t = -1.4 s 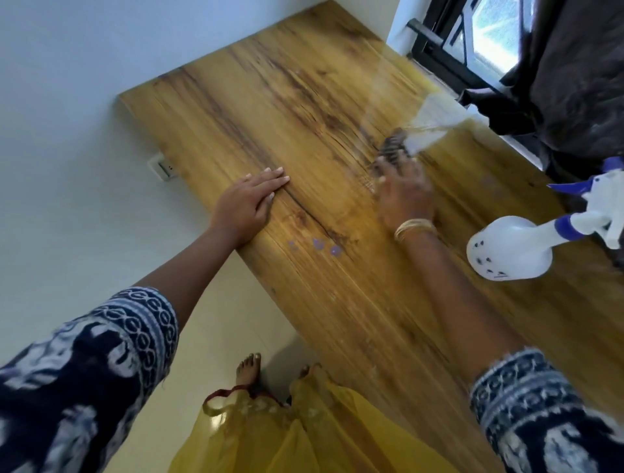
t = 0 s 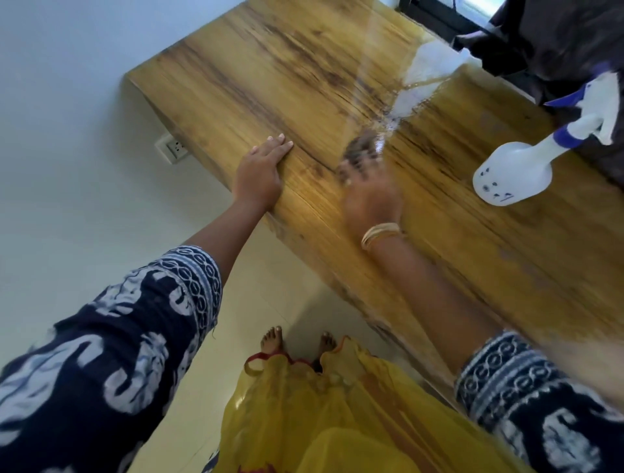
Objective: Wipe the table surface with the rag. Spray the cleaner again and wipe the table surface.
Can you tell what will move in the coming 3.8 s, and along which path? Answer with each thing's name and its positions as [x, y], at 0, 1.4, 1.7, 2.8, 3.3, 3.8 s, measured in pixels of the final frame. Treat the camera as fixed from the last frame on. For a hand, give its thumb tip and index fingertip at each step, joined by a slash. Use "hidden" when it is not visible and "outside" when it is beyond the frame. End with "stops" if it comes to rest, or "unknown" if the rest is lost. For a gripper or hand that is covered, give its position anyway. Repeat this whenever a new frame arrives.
dark striped rag: [360, 152] [427, 108] [346, 158] [423, 134] [422, 141] [422, 148]
white spray bottle with blue trigger: [534, 161] [534, 161] [534, 161] [534, 161] [534, 161] [490, 86]
left hand: [271, 163]/[288, 141] [279, 159]/[284, 137] [295, 168]/[287, 139] [411, 115]/[425, 109] [596, 158]/[557, 92] [523, 42]/[517, 8]
right hand: [351, 186]/[350, 163] [425, 136]/[429, 118] [348, 195]/[343, 175] [424, 157]/[424, 138] unknown

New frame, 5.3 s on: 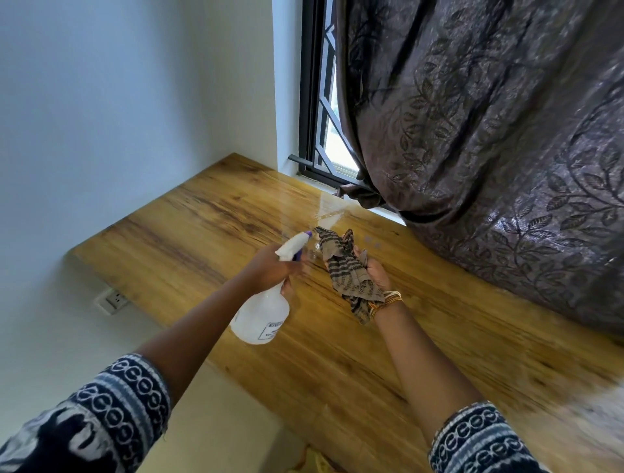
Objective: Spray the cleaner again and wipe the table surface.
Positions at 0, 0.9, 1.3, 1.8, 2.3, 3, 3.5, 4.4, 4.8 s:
dark striped rag: [349, 274] [338, 270] [326, 248] [372, 215] [323, 238] [342, 193] [339, 246] [406, 231] [315, 315]
white spray bottle with blue trigger: [268, 297] [234, 232] stops
left hand: [293, 268]/[295, 265] [250, 222]/[234, 218] [279, 280]/[281, 283] [295, 264]/[296, 245] [294, 265]/[295, 246] [293, 264]/[295, 246] [294, 264]/[295, 245] [293, 265]/[295, 247] [295, 270]/[300, 254]
right hand: [355, 248]/[337, 252] [340, 245]/[330, 248] [322, 270]/[323, 254] [377, 235]/[375, 226] [344, 249]/[332, 243] [346, 209]/[341, 201] [359, 259]/[348, 248] [406, 246]/[402, 235] [322, 351]/[310, 342]

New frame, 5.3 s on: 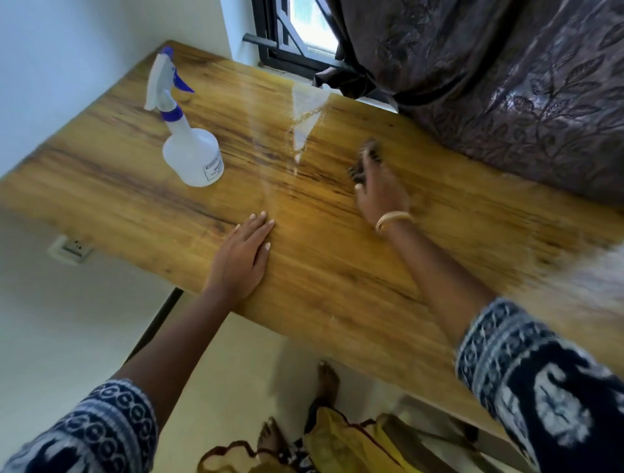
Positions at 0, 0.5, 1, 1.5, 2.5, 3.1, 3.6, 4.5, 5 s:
dark striped rag: [365, 163] [360, 198] [284, 266] [422, 276] [298, 246] [457, 210] [559, 195] [485, 155] [414, 125]
left hand: [265, 244]/[269, 221] [265, 253]/[267, 225] [264, 252]/[268, 226] [261, 259]/[264, 233] [269, 260]/[272, 233] [351, 215]/[349, 192] [390, 200]/[380, 176] stops
right hand: [358, 185]/[365, 153] [383, 221]/[382, 199] [283, 309]/[279, 282] [386, 304]/[403, 281] [322, 273]/[318, 247] [425, 235]/[435, 215] [551, 211]/[567, 199] [456, 166]/[468, 149] [422, 138]/[419, 120]

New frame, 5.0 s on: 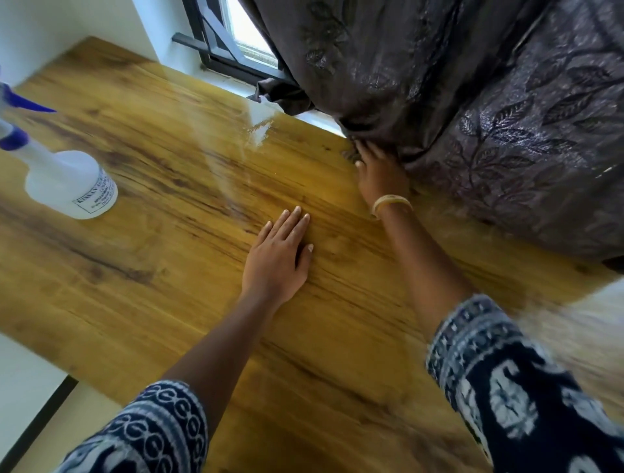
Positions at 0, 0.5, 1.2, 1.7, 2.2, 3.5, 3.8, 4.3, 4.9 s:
dark striped rag: [353, 151] [490, 206] [508, 239] [433, 259] [387, 287] [610, 252] [495, 227] outside outside
left hand: [307, 243]/[302, 212] [307, 243]/[302, 212] [305, 245]/[302, 215] [304, 247]/[302, 217] [329, 253]/[319, 222] [431, 280]/[432, 244] [438, 275]/[434, 255] [509, 290]/[508, 258] [507, 275]/[512, 252]
right hand: [360, 166]/[359, 144] [448, 220]/[464, 207] [486, 260]/[511, 244] [448, 305]/[459, 277] [391, 330]/[392, 296] [599, 260]/[603, 248] [486, 255]/[488, 227] outside outside

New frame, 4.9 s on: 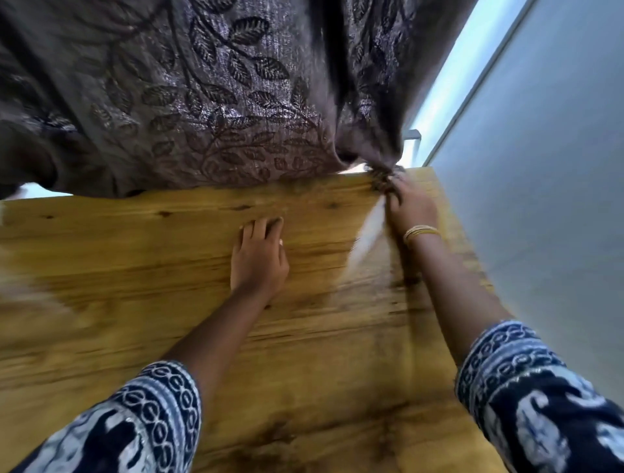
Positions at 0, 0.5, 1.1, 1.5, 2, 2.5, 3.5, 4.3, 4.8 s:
dark striped rag: [387, 178] [327, 205] [412, 170] [346, 192] [444, 210] [415, 187] [168, 244] [237, 212] [369, 187]
left hand: [277, 245]/[275, 222] [276, 242]/[276, 219] [275, 242]/[276, 219] [275, 243]/[277, 219] [276, 241]/[275, 218] [276, 243]/[276, 220] [162, 297]/[148, 271] [157, 294]/[147, 269] [157, 294]/[149, 268]
right hand: [395, 196]/[393, 180] [327, 237]/[325, 215] [396, 190]/[405, 175] [360, 210]/[351, 191] [436, 238]/[447, 222] [402, 215]/[407, 196] [187, 276]/[175, 252] [231, 251]/[228, 218] [379, 213]/[382, 191]

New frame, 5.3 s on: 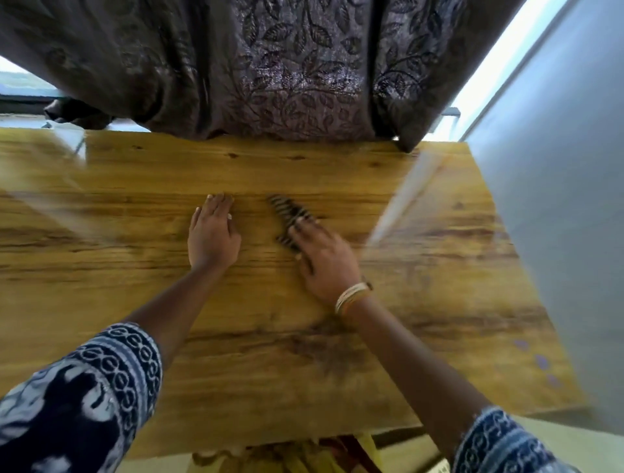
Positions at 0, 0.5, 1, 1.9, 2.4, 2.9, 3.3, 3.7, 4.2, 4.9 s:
dark striped rag: [291, 218] [427, 196] [374, 250] [465, 143] [494, 202] [484, 265] [383, 309] [355, 315] [523, 283] [521, 268]
left hand: [227, 218]/[227, 198] [304, 248]/[303, 226] [358, 245]/[358, 216] [378, 227]/[374, 197] [379, 225]/[375, 199] [361, 292]/[370, 262] [322, 347]/[326, 312] [318, 343]/[325, 310] [313, 341]/[325, 310] [312, 340]/[324, 310]
right hand: [300, 257]/[294, 229] [442, 224]/[444, 206] [386, 284]/[376, 261] [453, 166]/[470, 149] [474, 222]/[499, 208] [442, 287]/[471, 268] [407, 349]/[405, 320] [355, 363]/[358, 332] [511, 312]/[525, 291] [505, 294]/[524, 272]

